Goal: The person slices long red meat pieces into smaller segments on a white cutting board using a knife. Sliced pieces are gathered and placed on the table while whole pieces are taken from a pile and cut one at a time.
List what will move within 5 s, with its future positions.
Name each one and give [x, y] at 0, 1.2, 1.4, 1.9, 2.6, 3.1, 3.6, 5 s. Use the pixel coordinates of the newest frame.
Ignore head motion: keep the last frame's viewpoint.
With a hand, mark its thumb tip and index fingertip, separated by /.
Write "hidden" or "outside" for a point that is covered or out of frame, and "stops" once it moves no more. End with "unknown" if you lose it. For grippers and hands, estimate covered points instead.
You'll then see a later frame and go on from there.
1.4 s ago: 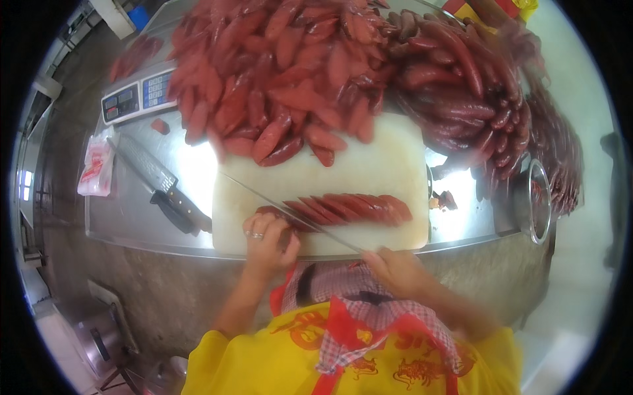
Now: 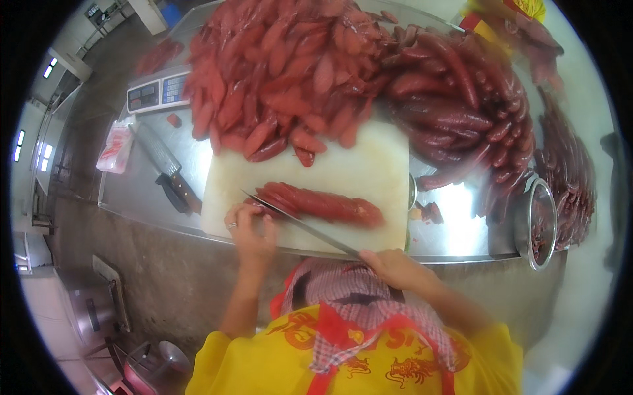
long kitchen knife: [315, 231] [372, 46] [416, 115] [450, 153] [461, 174] [481, 187] [494, 196] [524, 214]
red sausage: [460, 63] [460, 63] [460, 63] [460, 63] [460, 63] [479, 76] [531, 42] hidden
left hand: [263, 217]/[256, 209] outside [298, 7]/outside [340, 87]/[339, 49] [384, 77]/[380, 75] [447, 54]/[463, 45] [525, 55]/[516, 29] [538, 116]/[541, 85]
right hand: [362, 252]/[378, 270] [392, 45]/[378, 93] [435, 135]/[415, 176] [458, 205]/[426, 233] [465, 228]/[435, 251] [474, 239]/[440, 255] [486, 242]/[453, 257] [507, 261]/[472, 265]

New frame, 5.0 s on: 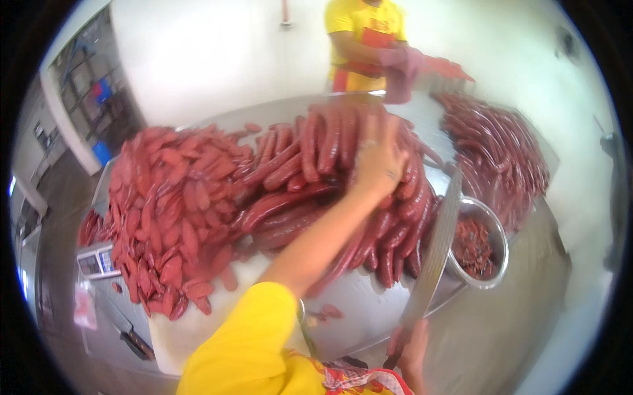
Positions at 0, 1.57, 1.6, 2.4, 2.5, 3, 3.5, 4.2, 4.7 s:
long kitchen knife: [433, 262] [370, 251] [365, 258] [300, 320] [296, 332] [284, 334] [289, 326] [299, 347] [300, 339]
red sausage: hidden [149, 293] [160, 312] [222, 338] [222, 338] [223, 332] stops
left hand: [402, 154]/[388, 121] [169, 280]/[167, 268] [181, 309]/[176, 298] [263, 345]/[251, 319] [261, 338]/[251, 315] [258, 329]/[250, 321] [265, 332]/[255, 312] [263, 317]/[257, 304] [264, 318]/[256, 304]
right hand: [429, 319]/[394, 337] [385, 313]/[364, 338] [380, 315]/[361, 340] [341, 351]/[349, 354] [337, 361]/[348, 361] [309, 365]/[331, 365] [315, 361]/[333, 370] [326, 393]/outside [318, 378]/[320, 388]

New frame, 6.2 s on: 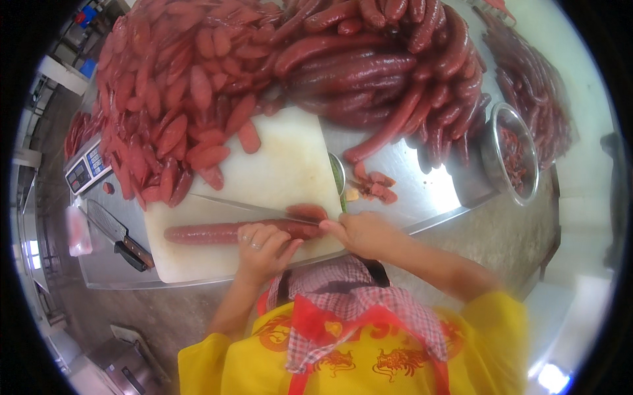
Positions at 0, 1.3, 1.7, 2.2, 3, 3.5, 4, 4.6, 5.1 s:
long kitchen knife: [282, 213] [284, 224] [259, 222] [270, 230] [239, 227] [221, 221] [211, 225] [220, 232] [262, 238]
red sausage: [245, 233] [242, 231] [241, 231] [240, 228] [238, 224] [237, 223] [235, 222] [232, 221] [245, 219]
left hand: [297, 242]/[287, 239] [274, 242]/[265, 236] [275, 244]/[265, 237] unknown
right hand: [332, 229]/[349, 229] [340, 255]/[350, 248] [300, 239]/[324, 244] [316, 248]/[343, 254] [294, 252]/[294, 238] [267, 244]/[279, 237] [248, 246]/[278, 247] [253, 253]/[286, 258] [312, 256]/[339, 262]

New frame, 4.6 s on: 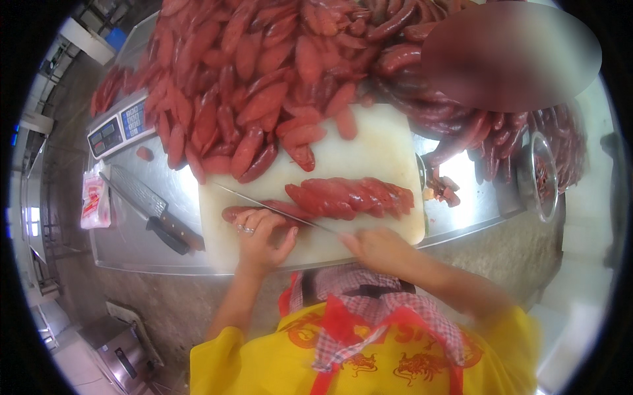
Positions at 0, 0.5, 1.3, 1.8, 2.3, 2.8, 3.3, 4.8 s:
long kitchen knife: [295, 217] [342, 227] [313, 227] [281, 219] [326, 240] [381, 225] [391, 230] [452, 119]
red sausage: [315, 206] [330, 205] [333, 204] [333, 204] [331, 204] [343, 200] [337, 198] hidden
left hand: [290, 230]/[281, 220] [306, 239]/[289, 225] [306, 238]/[298, 230] [298, 241]/[291, 233] [295, 241]/[286, 234] [285, 223]/[264, 215] [357, 197]/[304, 184] outside
right hand: [337, 241]/[360, 248] [397, 247]/[410, 255] [373, 256]/[381, 240] [334, 240]/[351, 240] [371, 258]/[387, 260] [441, 236]/[448, 262] [418, 230]/[426, 264] [473, 162]/[443, 196]

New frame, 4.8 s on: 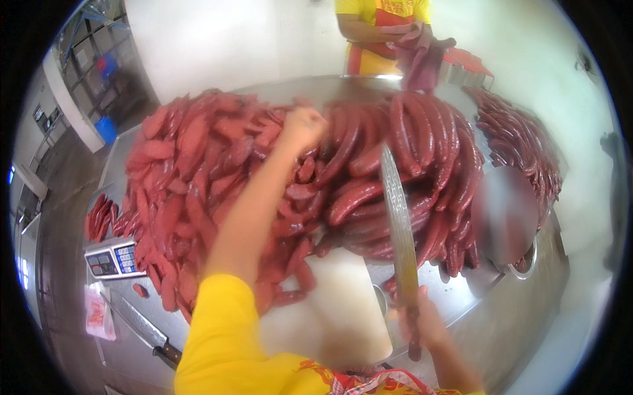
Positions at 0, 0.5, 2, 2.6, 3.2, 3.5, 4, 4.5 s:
long kitchen knife: [404, 247] [432, 257] [386, 335] [400, 338] [382, 351] [371, 331] [363, 317] [375, 327]
red sausage: [322, 136] [337, 141] [315, 343] [315, 338] [313, 355] [311, 355] [304, 354] [313, 347]
left hand: [326, 124]/[319, 121] [335, 151]/[314, 151] [349, 342]/[340, 327] [345, 339]/[341, 319] [351, 339]/[341, 329] [353, 337]/[341, 327] [340, 344]/[327, 324] [347, 348]/[342, 338]
right hand: [426, 283]/[402, 317] [449, 307]/[421, 335] [412, 355]/[426, 349] [433, 362]/[437, 372] [414, 385]/[424, 384] [396, 360]/[403, 362] [394, 347]/[394, 357] [417, 352]/[418, 354]

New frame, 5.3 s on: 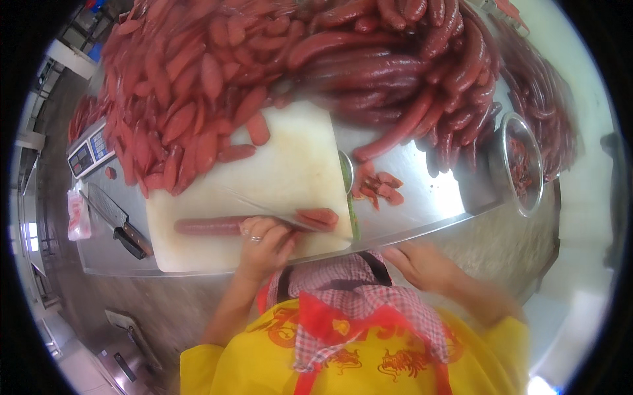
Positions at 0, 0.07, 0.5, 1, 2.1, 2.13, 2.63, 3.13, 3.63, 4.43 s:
long kitchen knife: [326, 229] [340, 241] [294, 216] [259, 208] [239, 219] [238, 219] [226, 215] [243, 230] [250, 241] [202, 221]
red sausage: [255, 225] [256, 225] [252, 222] [250, 220] [246, 221] [245, 221] [243, 216] [241, 215] [235, 217] [233, 214]
left hand: [294, 236]/[288, 230] [293, 236]/[288, 230] [279, 235]/[275, 230] [275, 236]/[267, 231] [255, 242]/[248, 234] [253, 243]/[246, 236] [247, 242]/[240, 235] [230, 241]/[223, 232] [215, 240]/[208, 234] [204, 239]/[195, 231]
right hand: [383, 252]/[393, 257] [398, 266]/[411, 270] [345, 239]/[356, 243] [318, 235]/[328, 234] [287, 239]/[306, 240] [286, 239]/[303, 238] [272, 240]/[295, 240] [279, 257]/[303, 252] [291, 265]/[311, 262] [236, 244]/[243, 235]

